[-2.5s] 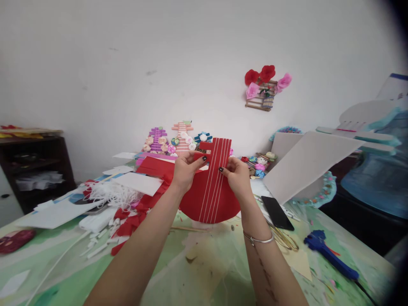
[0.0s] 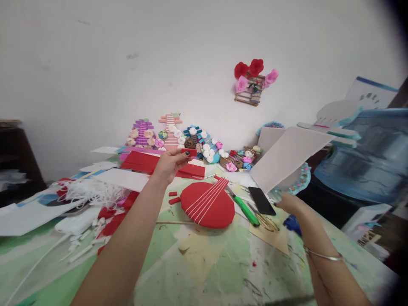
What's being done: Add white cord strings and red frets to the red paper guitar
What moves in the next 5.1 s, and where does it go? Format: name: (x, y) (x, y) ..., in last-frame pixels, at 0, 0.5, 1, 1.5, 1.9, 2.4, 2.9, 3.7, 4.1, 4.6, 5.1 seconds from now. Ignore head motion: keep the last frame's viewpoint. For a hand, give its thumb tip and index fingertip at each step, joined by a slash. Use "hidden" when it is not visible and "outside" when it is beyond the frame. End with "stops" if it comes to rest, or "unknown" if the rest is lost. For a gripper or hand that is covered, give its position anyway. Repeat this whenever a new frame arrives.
small red paper strip: (189, 152) (194, 160) (197, 170) (192, 178) (193, 179) (194, 180) (194, 179) (194, 179) (194, 179) (196, 177) (198, 174)
blue hot glue gun: (292, 224) (295, 225) (272, 214) (225, 191) (222, 192) (222, 192) (221, 192) (221, 193) (223, 192) (216, 196) (209, 199)
left hand: (191, 154)/(189, 151) (195, 161)/(188, 158) (196, 170)/(194, 167) (192, 180)/(192, 175) (192, 182)/(193, 176) (193, 182)/(194, 177) (192, 181)/(193, 176) (192, 181)/(194, 176) (192, 182)/(194, 177) (194, 179)/(194, 176) (196, 176)/(195, 175)
right hand: (268, 197)/(272, 198) (298, 230)/(300, 236) unknown

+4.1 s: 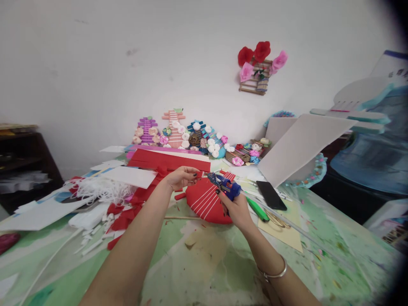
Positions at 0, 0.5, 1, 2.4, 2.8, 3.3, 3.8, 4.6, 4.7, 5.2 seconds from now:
red paper guitar: (208, 196) (208, 196) (208, 196) (213, 196) (212, 174) (207, 174) stops
small red paper strip: (198, 174) (200, 172) (202, 169) (183, 156) (182, 144) (190, 143) (193, 142) stops
blue hot glue gun: (226, 187) (219, 191) (212, 194) (325, 232) stops
left hand: (196, 178)/(198, 172) (198, 174)/(198, 171) (200, 171)/(199, 170) (183, 159)/(181, 155) (182, 145)/(178, 144) (189, 144)/(185, 142) (192, 144)/(189, 141) stops
right hand: (218, 192)/(223, 203) (216, 197)/(217, 198) (218, 202)/(217, 199) (228, 186)/(229, 185) (231, 167)/(228, 163) (232, 171)/(228, 165) stops

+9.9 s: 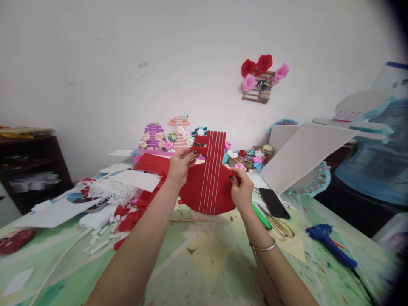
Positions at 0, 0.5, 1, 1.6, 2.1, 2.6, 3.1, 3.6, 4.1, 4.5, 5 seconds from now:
right hand: (235, 181)/(229, 171) (234, 180)/(228, 170) (234, 180)/(229, 171) (235, 181)/(229, 171) (235, 181)/(229, 171) (235, 181)/(229, 171) (234, 181)/(229, 171) (234, 180)/(228, 171) (231, 159)/(227, 153) (228, 151)/(225, 147) (226, 153)/(224, 150)

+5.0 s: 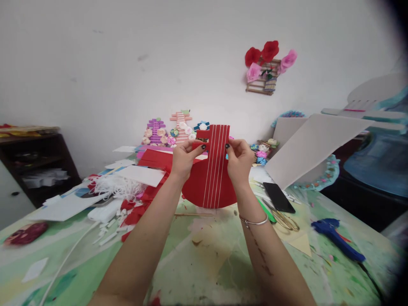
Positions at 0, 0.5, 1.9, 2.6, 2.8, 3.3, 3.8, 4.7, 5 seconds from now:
small red paper strip: (201, 146) (199, 146) (199, 148) (199, 148) (199, 148) (202, 147) (207, 149) (210, 151) (210, 151)
left hand: (206, 146)/(203, 142) (204, 147)/(202, 141) (194, 137)/(193, 134) (196, 137)/(194, 134) (196, 137)/(195, 134) (203, 143)/(202, 138) (215, 150)/(213, 147) (217, 152)/(217, 148) (217, 152)/(217, 148)

